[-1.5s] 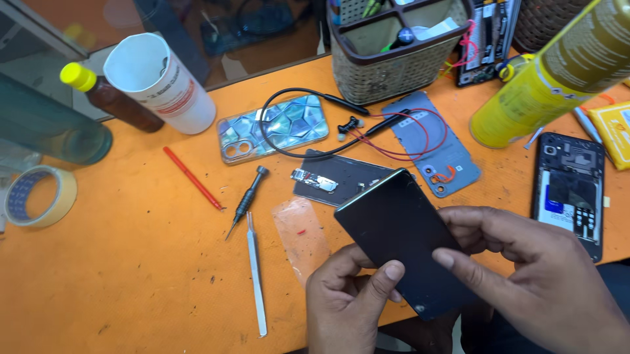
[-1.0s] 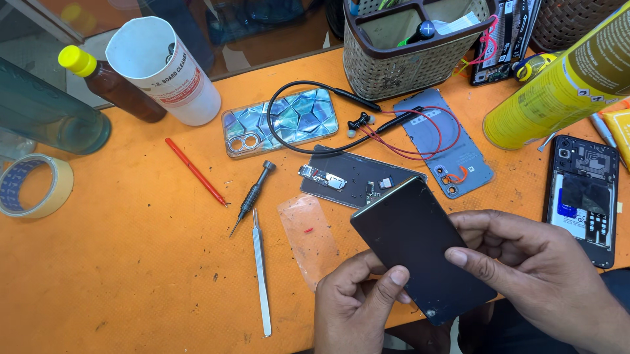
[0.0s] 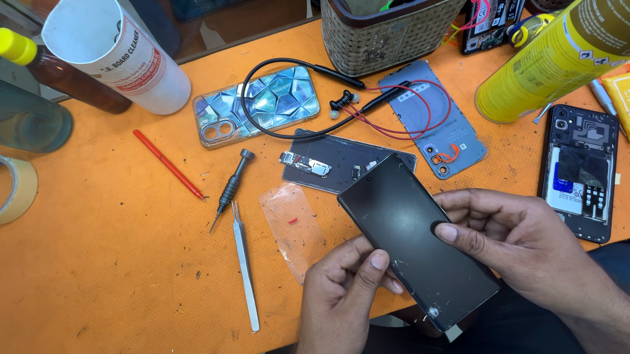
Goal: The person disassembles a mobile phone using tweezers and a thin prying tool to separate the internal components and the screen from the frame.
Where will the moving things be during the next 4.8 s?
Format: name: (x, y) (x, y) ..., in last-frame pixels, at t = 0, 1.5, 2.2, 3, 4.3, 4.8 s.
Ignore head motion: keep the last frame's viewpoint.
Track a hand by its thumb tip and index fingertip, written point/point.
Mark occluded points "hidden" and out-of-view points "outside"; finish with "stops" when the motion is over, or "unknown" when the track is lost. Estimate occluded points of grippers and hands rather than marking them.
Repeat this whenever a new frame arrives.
phone body with metal frame: (417, 243) (441, 238) (404, 244) (406, 242) (417, 235) (431, 236)
metal tweezers: (245, 267) (244, 229) (197, 252) stops
left hand: (381, 252)/(401, 246) (243, 238)/(236, 224) (377, 251)/(366, 228) (386, 239)/(380, 223) (388, 240)/(386, 231) (393, 248)/(392, 242)
right hand: (445, 232)/(434, 211) (446, 251)/(437, 220) (453, 252)/(446, 230) (452, 245)/(447, 225) outside outside

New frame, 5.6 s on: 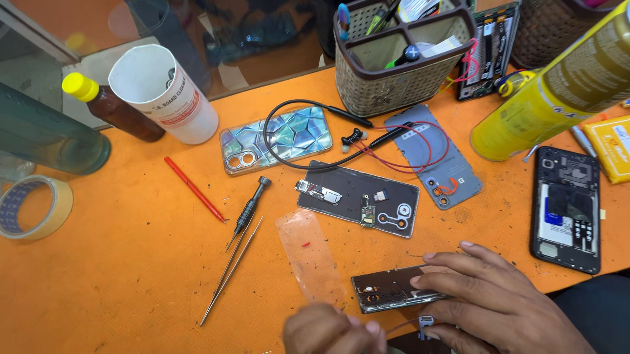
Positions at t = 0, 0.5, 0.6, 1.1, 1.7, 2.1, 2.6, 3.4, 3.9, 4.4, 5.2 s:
phone body with metal frame: (418, 286) (411, 286) (412, 282) (418, 255) (417, 260) (418, 261) (424, 263) stops
lavender utility knife: (425, 327) (421, 321) (408, 327) (318, 299) (284, 323) (286, 326) (295, 344) (273, 314) (274, 297) (277, 313) (277, 300)
left hand: (383, 337)/(376, 330) (424, 333)/(414, 309) (420, 329)/(405, 306) (318, 299)/(320, 270) (337, 286)/(328, 274) (339, 288)/(331, 275) (346, 300)/(339, 275) (325, 313)/(333, 293) (326, 311)/(333, 297) (330, 313)/(334, 304) (330, 308)/(332, 294)
right hand: (434, 337)/(433, 313) (434, 330)/(430, 303) (430, 322)/(426, 285) (391, 286)/(374, 242) (385, 288)/(372, 249) (385, 288)/(372, 252) (384, 283)/(376, 255) (384, 286)/(375, 263) (382, 288)/(374, 264) (386, 286)/(372, 267) (382, 287)/(382, 270)

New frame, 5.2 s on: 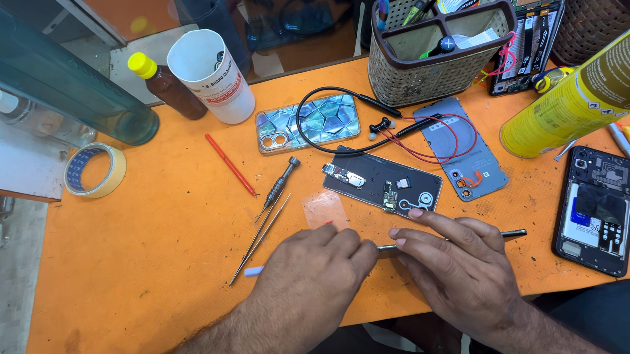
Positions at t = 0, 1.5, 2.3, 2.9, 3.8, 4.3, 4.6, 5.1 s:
lavender utility knife: (302, 262) (302, 278) (305, 260) (306, 269) hidden hidden hidden (304, 268)
left hand: (351, 274)/(354, 262) (347, 290)/(355, 253) (355, 278)/(353, 254) (354, 273)/(359, 247) (354, 286)/(357, 256) (358, 290)/(355, 260) (352, 300)/(354, 268) (352, 283)/(346, 263)
right hand: (402, 261)/(404, 241) (403, 262)/(404, 247) (406, 259)/(405, 252) (408, 262)/(400, 251) (416, 265)/(400, 251) (413, 263)/(400, 255) (415, 264)/(399, 251) (409, 263)/(400, 252)

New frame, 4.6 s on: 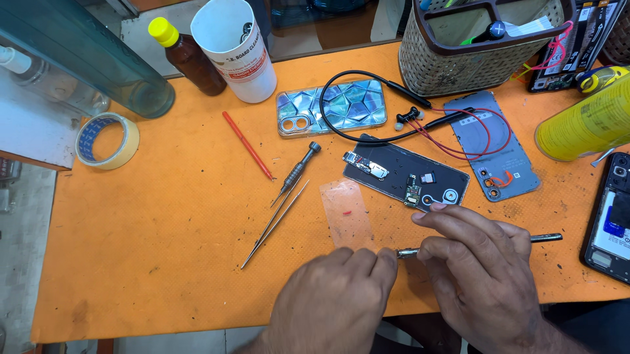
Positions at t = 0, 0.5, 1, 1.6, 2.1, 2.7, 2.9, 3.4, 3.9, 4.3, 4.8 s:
lavender utility knife: hidden (325, 257) (326, 261) (320, 243) (315, 230) stops
left hand: (370, 296)/(375, 263) (374, 279)/(370, 257) (371, 283)/(378, 252) (358, 281)/(366, 249) (398, 271)/(398, 253) (403, 268)/(403, 255) (405, 268)/(402, 257) (405, 267)/(403, 255) (408, 269)/(403, 256) stops
right hand: (439, 266)/(426, 251) (433, 263)/(427, 251) (432, 263)/(426, 254) (440, 267)/(428, 259) (439, 266)/(427, 259) (437, 265)/(429, 257) (436, 267)/(428, 259) (430, 266)/(422, 251) (435, 274)/(426, 261) (418, 277)/(422, 260) (420, 287)/(417, 268)

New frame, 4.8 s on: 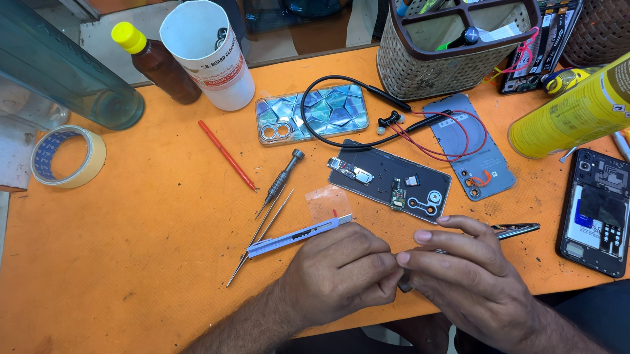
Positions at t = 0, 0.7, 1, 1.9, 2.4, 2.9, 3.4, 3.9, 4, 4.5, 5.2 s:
phone body with metal frame: (467, 243) (454, 222) (463, 243) (456, 229) (434, 216) (430, 205) (441, 219) (404, 267) (407, 271) (370, 229) (383, 237)
phone screen panel: (469, 256) (462, 258) (467, 268) (470, 265) (472, 278) (468, 273) (490, 263) (470, 284) (471, 288) (511, 241) (485, 216)
left hand: (401, 273)/(393, 262) (387, 262)/(382, 253) (403, 289)/(397, 266) (409, 268)/(410, 242) (401, 254)/(395, 257) (388, 241)/(383, 248) (398, 289)/(409, 252) (407, 274)/(405, 277) (408, 279)/(409, 285) (375, 225)/(387, 223) (373, 220)/(394, 222)
right hand: (411, 289)/(407, 272) (429, 310)/(419, 293) (437, 301)/(419, 271) (447, 300)/(431, 273) (433, 316)/(435, 309) (474, 284)/(514, 253) (532, 245)/(513, 227) (496, 247)/(466, 243) (491, 253)/(460, 250) (532, 205)/(525, 187) (418, 282)/(423, 243)

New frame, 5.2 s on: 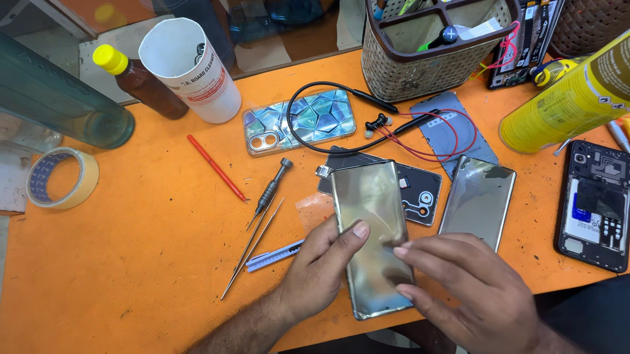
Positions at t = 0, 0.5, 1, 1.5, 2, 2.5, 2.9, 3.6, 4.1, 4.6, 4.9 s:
phone body with metal frame: (373, 240) (387, 231) (378, 235) (372, 241) (372, 240) (372, 243) (371, 243) (369, 242) (371, 245) stops
left hand: (361, 224)/(384, 224) (365, 206)/(410, 225) (402, 239)/(384, 189) (410, 253)/(373, 197) (415, 256)/(371, 198) (415, 259)/(370, 202) (416, 261)/(369, 201) (420, 267)/(368, 204) (421, 266)/(369, 204) (422, 267)/(371, 205) (417, 262)/(369, 207)
right hand: (409, 285)/(411, 245) (414, 281)/(411, 243) (405, 320)/(403, 273) (413, 319)/(411, 292) (415, 317)/(413, 293) (417, 320)/(413, 298) (416, 326)/(415, 304) (418, 319)/(414, 297) (422, 327)/(418, 309) (419, 324)/(422, 312) (423, 324)/(423, 312)

